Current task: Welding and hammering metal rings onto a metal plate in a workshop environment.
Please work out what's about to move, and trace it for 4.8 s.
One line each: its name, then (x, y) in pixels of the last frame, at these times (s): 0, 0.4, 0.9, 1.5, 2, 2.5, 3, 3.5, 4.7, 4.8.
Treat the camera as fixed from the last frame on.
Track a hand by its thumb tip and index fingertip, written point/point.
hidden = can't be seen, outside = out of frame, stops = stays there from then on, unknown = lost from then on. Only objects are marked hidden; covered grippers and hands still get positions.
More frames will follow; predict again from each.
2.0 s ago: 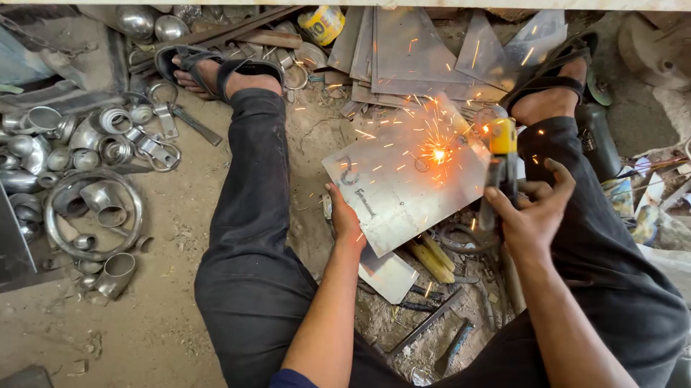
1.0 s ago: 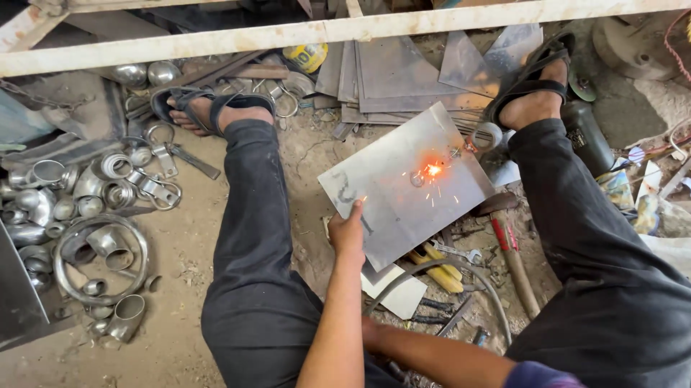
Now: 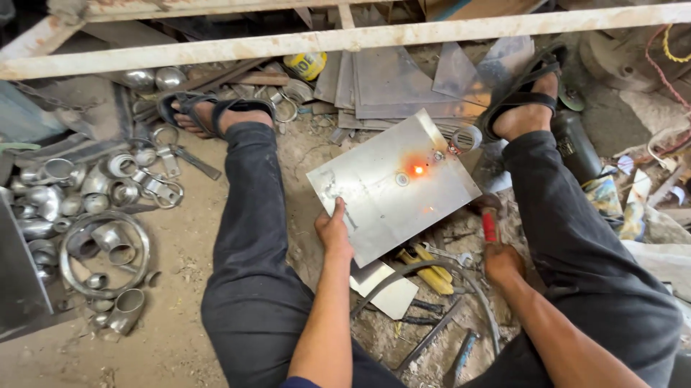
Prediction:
hammer with red-banded wooden handle: (490, 230) (486, 232) (431, 193) (428, 190) (469, 187) (479, 171) (459, 175) (436, 199) (615, 237) (614, 239)
right hand: (486, 245)/(498, 251) (484, 249)/(481, 270) (441, 211)/(459, 229) (442, 206)/(457, 221) (475, 198)/(470, 207) (483, 188)/(478, 206) (479, 195)/(472, 205) (454, 215)/(462, 235) (623, 270)/(563, 224) (624, 273)/(565, 226)

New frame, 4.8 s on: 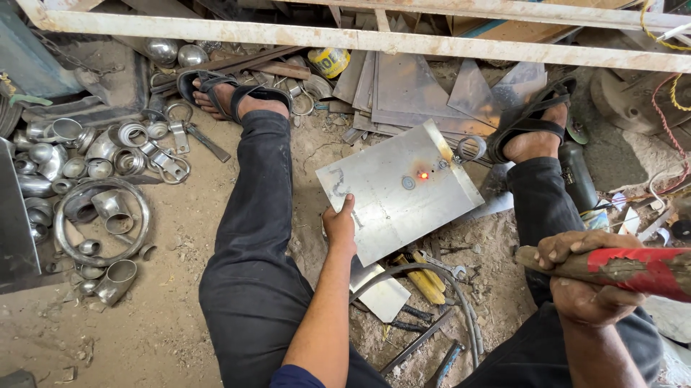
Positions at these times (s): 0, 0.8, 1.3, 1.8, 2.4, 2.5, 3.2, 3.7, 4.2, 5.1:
hammer with red-banded wooden handle: (637, 269) (594, 239) (503, 199) (446, 202) (465, 201) (443, 199) (451, 208) (486, 200) (600, 199) (454, 198)
right hand: (638, 304)/(579, 253) (523, 233)/(509, 230) (508, 225)/(495, 238) (455, 223)/(460, 233) (482, 223)/(478, 235) (450, 216)/(462, 236) (454, 226)/(461, 241) (463, 220)/(463, 221) (569, 220)/(543, 220) (472, 225)/(473, 230)

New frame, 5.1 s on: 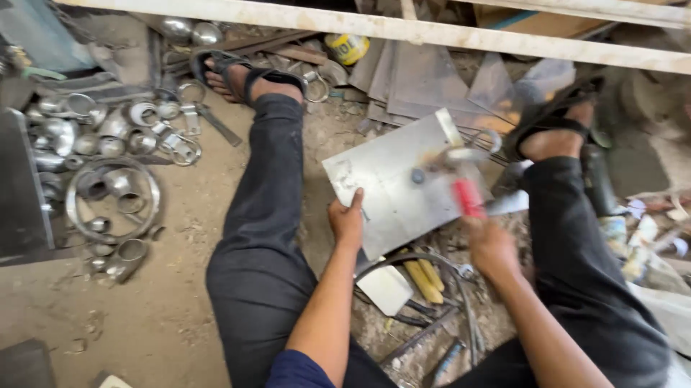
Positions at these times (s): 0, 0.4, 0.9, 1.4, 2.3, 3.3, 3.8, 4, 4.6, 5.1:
hammer with red-banded wooden handle: (468, 197) (572, 188) (487, 191) (468, 197) (624, 178) (581, 159) (543, 167) (558, 196) (494, 201) (523, 221)
right hand: (485, 226)/(485, 231) (550, 213)/(535, 226) (496, 214)/(489, 237) (487, 221)/(490, 239) (582, 207)/(545, 208) (553, 198)/(538, 207) (537, 195)/(520, 214) (510, 213)/(507, 215) (486, 220)/(489, 220) (500, 227)/(499, 228)

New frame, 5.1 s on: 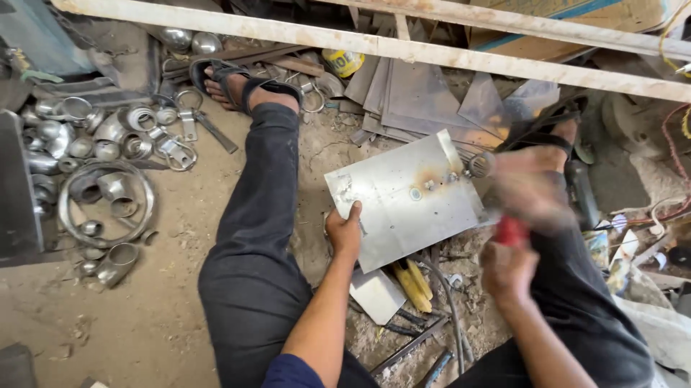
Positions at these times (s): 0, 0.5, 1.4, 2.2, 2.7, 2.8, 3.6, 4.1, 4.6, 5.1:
steel plate with welded ring: (405, 199) (404, 194) (410, 199) (425, 193) (410, 204) (404, 204) (403, 202) (404, 202) (399, 199) (395, 194)
hammer with red-banded wooden handle: (514, 228) (494, 241) (481, 274) (482, 282) (482, 282) (482, 282) (485, 272) (653, 254) (527, 201) (482, 194)
left hand: (358, 203)/(355, 199) (364, 200)/(358, 196) (365, 210)/(362, 203) (391, 201)/(386, 194) (375, 214)/(374, 208) (369, 215)/(369, 208) (365, 213)/(353, 207) (364, 211)/(354, 204) (358, 208)/(350, 205) (355, 208)/(344, 208)
right hand: (492, 234)/(491, 235) (497, 267)/(486, 280) (460, 293)/(471, 292) (447, 282)/(452, 267) (443, 283)/(449, 269) (448, 281)/(460, 270) (466, 288)/(462, 306) (575, 280)/(539, 258) (522, 237)/(504, 251) (484, 228)/(474, 255)

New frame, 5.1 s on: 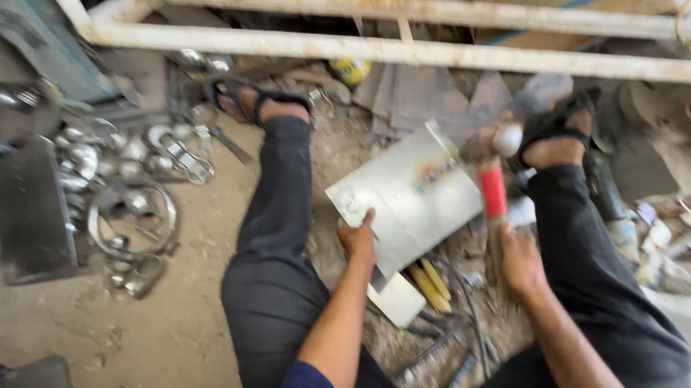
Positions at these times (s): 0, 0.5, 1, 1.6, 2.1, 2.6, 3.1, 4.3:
steel plate with welded ring: (407, 198) (406, 201) (410, 198) (411, 202) (411, 200) (418, 204) (435, 196) (413, 219)
hammer with red-banded wooden handle: (493, 194) (477, 207) (474, 213) (507, 262) (497, 286) (508, 293) stops
left hand: (368, 213)/(358, 214) (371, 214)/(362, 211) (376, 213)/(367, 212) (373, 211)/(365, 207) (369, 211)/(363, 207) (379, 209)/(373, 206) (397, 207)/(391, 200) (367, 230)/(368, 229)
right hand: (498, 228)/(490, 256) (483, 237)/(481, 252) (493, 242)/(495, 263) (492, 293)/(489, 309) (470, 307)/(488, 312) (459, 294)/(487, 278) (464, 291)/(477, 275) (452, 305)/(448, 294)

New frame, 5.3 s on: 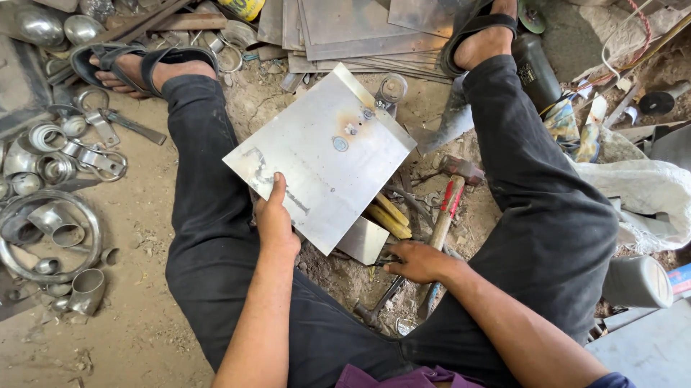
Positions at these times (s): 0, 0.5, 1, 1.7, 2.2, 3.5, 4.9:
steel plate with welded ring: (321, 157) (323, 159) (324, 157) (326, 164) (325, 166) (364, 171) (370, 172)
hammer with red-banded wooden handle: (450, 200) (452, 199) (466, 182) (484, 187) stops
small dark metal piece: hidden hidden hidden (452, 201) (439, 186) hidden hidden
left hand: (276, 176)/(285, 172) (282, 178)/(284, 172) (281, 176)/(283, 173) (279, 180)/(282, 173) (278, 180)/(283, 176) (321, 193)/(324, 187) (330, 198)/(330, 190)
right hand: (387, 266)/(388, 248) (434, 220)/(472, 198) (454, 198)/(466, 200) (444, 210)/(452, 204) (427, 191)/(431, 190) (409, 155)/(397, 154) (401, 150)/(383, 148)

